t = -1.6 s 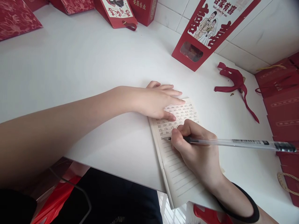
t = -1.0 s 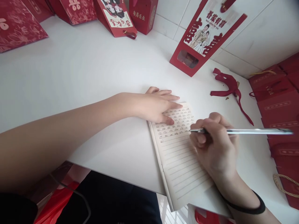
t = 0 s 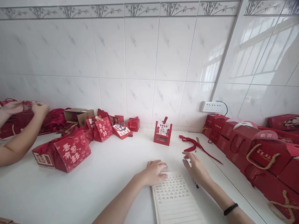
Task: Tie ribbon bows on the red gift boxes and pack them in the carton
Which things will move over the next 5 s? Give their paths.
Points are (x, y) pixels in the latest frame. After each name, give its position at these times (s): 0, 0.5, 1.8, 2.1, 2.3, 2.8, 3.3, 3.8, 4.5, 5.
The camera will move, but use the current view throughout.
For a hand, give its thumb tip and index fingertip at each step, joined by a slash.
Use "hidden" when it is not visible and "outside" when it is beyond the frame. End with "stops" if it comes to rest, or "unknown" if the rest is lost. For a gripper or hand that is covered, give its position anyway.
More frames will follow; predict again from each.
printed red gift box with ribbon and cord handle: (45, 156) (45, 156) (45, 156) (60, 154) (65, 163) (135, 190) (135, 191) (138, 192) (137, 198) (137, 196)
left hand: (168, 179)/(169, 169) (148, 157)/(150, 153) (92, 134)/(86, 130) (56, 160)/(47, 151) (53, 174)/(54, 153) (121, 219)/(135, 171) (118, 213)/(135, 177) (124, 220)/(140, 186) (134, 199)/(133, 197) (134, 198)/(134, 197)
right hand: (185, 158)/(182, 154) (145, 146)/(143, 148) (148, 162)/(145, 164) (148, 162)/(145, 164) (148, 162)/(145, 164) (149, 169)/(150, 189) (147, 195)/(155, 193) (146, 182)/(155, 184) (144, 195)/(144, 192) (145, 191)/(149, 199)

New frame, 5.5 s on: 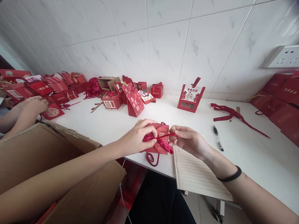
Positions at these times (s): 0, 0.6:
left hand: (155, 140)/(155, 140) (151, 132)/(144, 129)
right hand: (173, 131)/(176, 135) (166, 142)/(172, 148)

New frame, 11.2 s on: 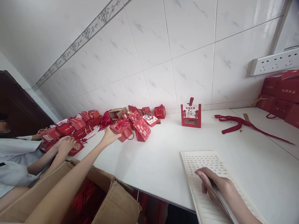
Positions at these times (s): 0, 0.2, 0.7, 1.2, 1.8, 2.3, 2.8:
clear pen with black grip: (224, 202) (222, 196) outside (192, 195) (200, 199) (204, 207) (209, 202)
printed red gift box with ribbon and cord handle: (122, 130) (138, 147) (171, 184) (171, 182) (168, 184) (169, 185) (170, 184)
left hand: (121, 135)/(112, 125) (130, 157)/(128, 135) (152, 178)/(158, 156) (160, 165)/(160, 166) (158, 168)/(156, 171) (158, 171)/(151, 176) (157, 171)/(153, 175)
right hand: (198, 171)/(198, 179) (201, 166)/(203, 175) (196, 195)/(197, 193) (175, 173)/(174, 169) (177, 168)/(182, 178) (180, 170)/(184, 183) (182, 172)/(187, 178)

